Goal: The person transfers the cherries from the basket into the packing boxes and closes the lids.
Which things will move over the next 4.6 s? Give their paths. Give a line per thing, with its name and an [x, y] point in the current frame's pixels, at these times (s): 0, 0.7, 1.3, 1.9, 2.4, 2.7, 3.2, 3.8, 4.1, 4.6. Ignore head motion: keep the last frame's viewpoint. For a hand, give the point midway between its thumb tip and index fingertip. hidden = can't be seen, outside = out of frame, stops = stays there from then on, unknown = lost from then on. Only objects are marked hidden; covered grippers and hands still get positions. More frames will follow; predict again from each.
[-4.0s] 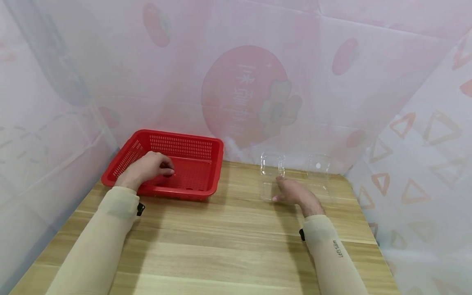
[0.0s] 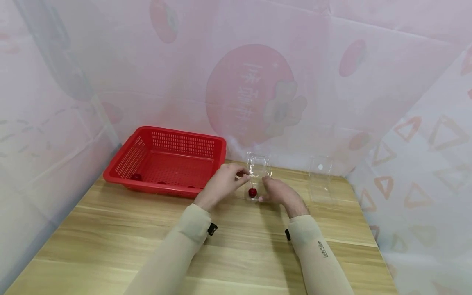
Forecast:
dark red cherry: hidden hidden hidden hidden hidden hidden [201, 183] [204, 182] [204, 178] [206, 174]
left hand: [244, 176] [217, 164] [200, 168] [197, 180] [196, 188] [196, 189] [199, 190] [199, 183] [200, 179] [201, 175]

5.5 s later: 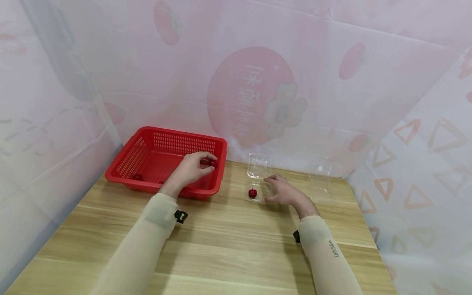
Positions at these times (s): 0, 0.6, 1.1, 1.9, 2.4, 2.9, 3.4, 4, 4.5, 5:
dark red cherry: [213, 164] [228, 165] [241, 172] [251, 180] [252, 184] [258, 189] [256, 195] stops
left hand: [209, 165] [223, 165] [238, 172] [247, 182] [248, 185] [254, 191] [254, 183] [248, 173] [232, 166] [218, 166]

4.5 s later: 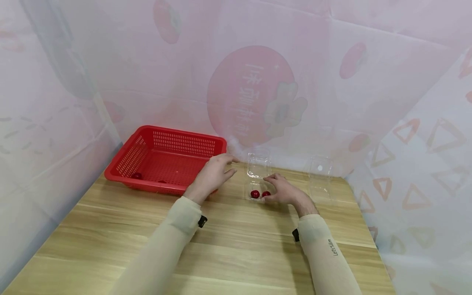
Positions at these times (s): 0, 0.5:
left hand: [231, 166] [217, 166]

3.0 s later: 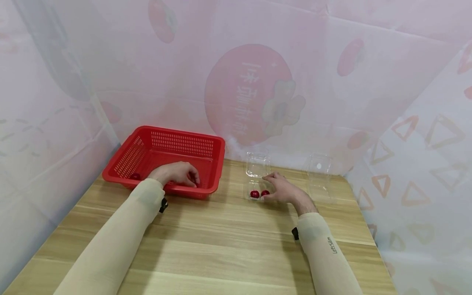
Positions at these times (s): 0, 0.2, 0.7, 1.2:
dark red cherry: [193, 180] [194, 178] [197, 174] [201, 168]
left hand: [191, 185] [192, 184] [196, 178] [198, 170]

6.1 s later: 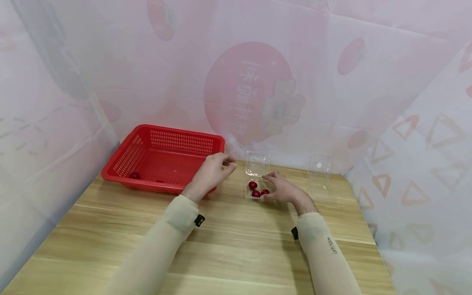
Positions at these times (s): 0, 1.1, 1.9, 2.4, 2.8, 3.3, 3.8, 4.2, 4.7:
left hand: [230, 164] [198, 167] [181, 176] [179, 184] [179, 187] [181, 187] [184, 181] [188, 174] unknown

